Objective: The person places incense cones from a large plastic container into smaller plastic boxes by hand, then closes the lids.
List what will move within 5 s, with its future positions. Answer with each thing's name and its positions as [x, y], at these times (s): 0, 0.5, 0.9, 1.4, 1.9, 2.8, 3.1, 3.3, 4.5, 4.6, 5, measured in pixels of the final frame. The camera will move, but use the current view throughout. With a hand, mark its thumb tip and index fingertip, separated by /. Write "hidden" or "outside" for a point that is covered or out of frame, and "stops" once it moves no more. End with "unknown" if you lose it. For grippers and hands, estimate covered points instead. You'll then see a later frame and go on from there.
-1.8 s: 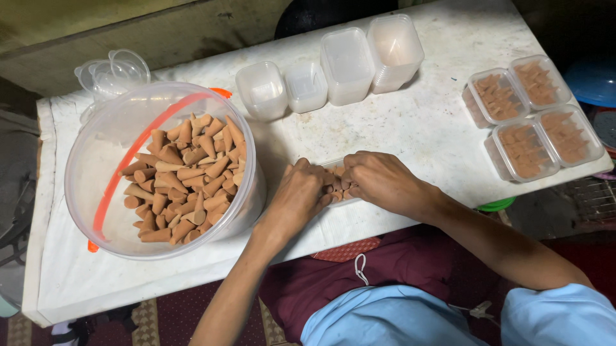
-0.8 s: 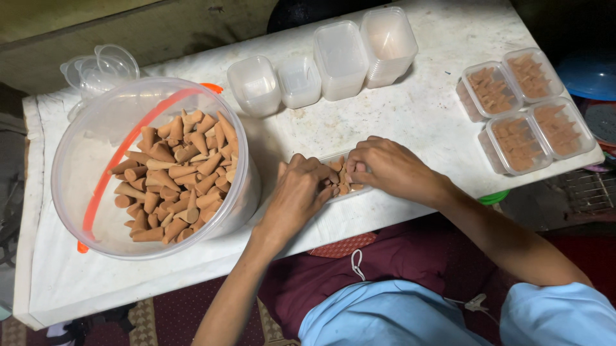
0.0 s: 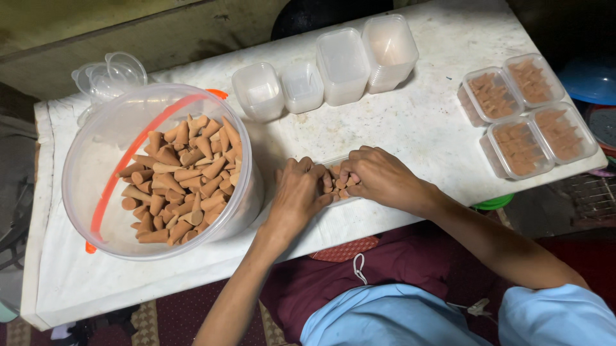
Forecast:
left hand: [332, 199]/[324, 191] [320, 195]/[323, 192] [327, 195]/[327, 184] [323, 184]/[324, 171] [324, 191]/[328, 187] [318, 180]/[326, 172] [322, 179]/[327, 167] [321, 175]/[321, 164] [330, 193]/[326, 187] stops
right hand: [350, 189]/[351, 186] [350, 183]/[350, 187] [348, 178]/[345, 178] [344, 172]/[339, 168] [338, 171]/[334, 165] [337, 171]/[334, 172] [344, 171]/[334, 168] [347, 169]/[332, 169] [338, 178]/[338, 178] [338, 177]/[338, 177] [342, 185]/[344, 183]

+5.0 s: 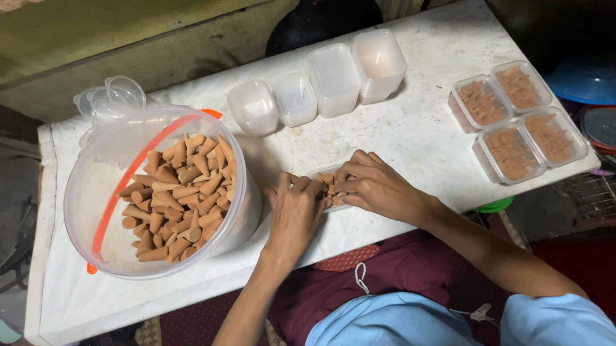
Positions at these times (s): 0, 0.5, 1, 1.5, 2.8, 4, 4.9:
left hand: [325, 204]/[323, 197] [332, 206]/[328, 192] [335, 202]/[327, 191] [341, 196]/[339, 196] [132, 175]/[135, 164] [166, 220]/[164, 198] [176, 214]/[172, 199]
right hand: [337, 197]/[339, 195] [358, 185]/[355, 178] [353, 187]/[353, 187] [354, 188]/[353, 186] [195, 162]/[192, 160] [196, 175]/[196, 166] [210, 189]/[194, 174]

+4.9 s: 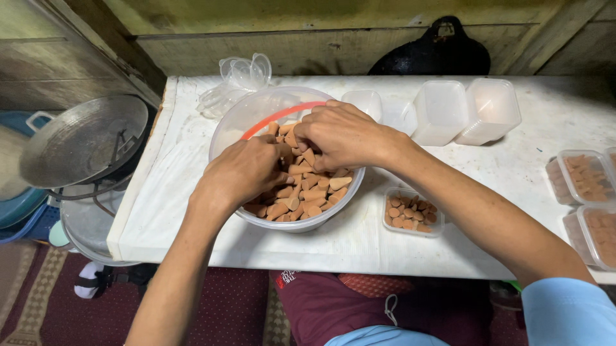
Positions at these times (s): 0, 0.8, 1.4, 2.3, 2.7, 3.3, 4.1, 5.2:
brown incense cone: hidden hidden hidden [332, 133] [446, 201] [445, 218] hidden hidden
brown incense cone: hidden hidden hidden [292, 155] [420, 210] hidden hidden hidden
left hand: [284, 179]/[283, 165] [302, 174]/[295, 171] [266, 160]/[271, 145] [283, 152]/[294, 142] [417, 214]/[424, 205] [428, 217]/[429, 223] [431, 228]/[432, 224] [425, 235]/[416, 228]
right hand: [319, 167]/[310, 150] [313, 138]/[314, 129] [314, 139]/[314, 128] [329, 134]/[327, 117] [456, 203]/[446, 185] [455, 225]/[454, 226] [457, 223]/[464, 227] [442, 231]/[445, 233]

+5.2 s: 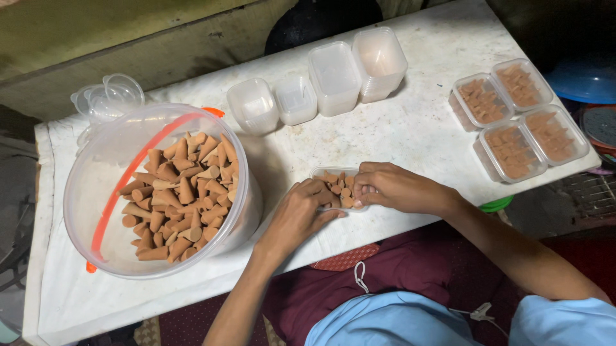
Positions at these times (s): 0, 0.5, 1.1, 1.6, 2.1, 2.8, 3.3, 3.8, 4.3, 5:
left hand: [345, 213]/[335, 209] [351, 216]/[347, 198] [352, 206]/[351, 200] [352, 202]/[349, 201] [341, 197]/[341, 186] [323, 208]/[324, 194] [324, 212]/[325, 198] [339, 208]/[340, 201] [342, 210]/[339, 200] [315, 208]/[325, 195]
right hand: [360, 203]/[364, 203] [362, 194]/[363, 195] [367, 196]/[371, 200] [362, 193]/[364, 196] [362, 195]/[362, 193] [357, 198]/[357, 193] [351, 201]/[355, 193] [345, 196]/[351, 193] [352, 184]/[353, 184] [341, 183]/[342, 186]

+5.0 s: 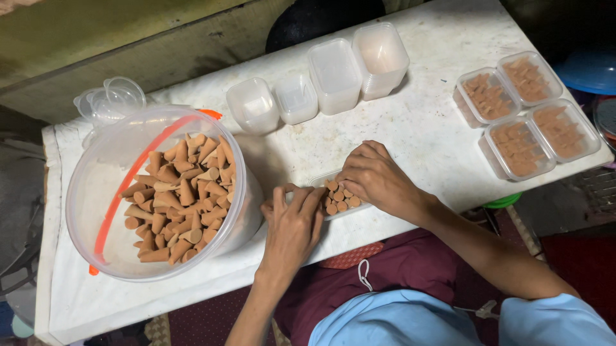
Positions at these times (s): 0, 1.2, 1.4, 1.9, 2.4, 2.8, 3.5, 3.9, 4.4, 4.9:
left hand: [315, 208]/[325, 195] [325, 213]/[321, 212] [321, 214]/[317, 202] [316, 215]/[317, 212] [318, 215]/[319, 212] [321, 211]/[323, 206] [328, 211]/[323, 202] [322, 208]/[320, 199] [340, 204]/[341, 199] [346, 206]/[348, 199]
right hand: [341, 182]/[343, 185] [341, 195]/[343, 190] [337, 197]/[339, 193] [329, 205]/[328, 204] [330, 208]/[330, 199] [349, 192]/[345, 190] [344, 202]/[351, 209] [356, 191]/[350, 188] [354, 197]/[344, 188] [358, 184]/[341, 177]

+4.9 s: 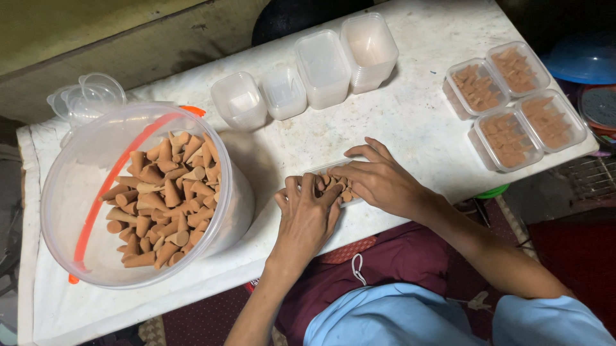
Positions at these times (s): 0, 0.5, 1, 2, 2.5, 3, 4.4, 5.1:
left hand: [338, 202]/[340, 194] [340, 199]/[337, 194] [342, 196]/[336, 191] [310, 202]/[315, 187] [310, 204]/[315, 184] [309, 196]/[315, 177] [314, 199]/[314, 197] [313, 203]/[315, 193]
right hand: [349, 179]/[332, 173] [352, 179]/[341, 171] [354, 184]/[344, 171] [338, 187]/[337, 183] [335, 192]/[334, 182] [343, 177]/[321, 165] [332, 194]/[332, 190] [347, 184]/[339, 176]

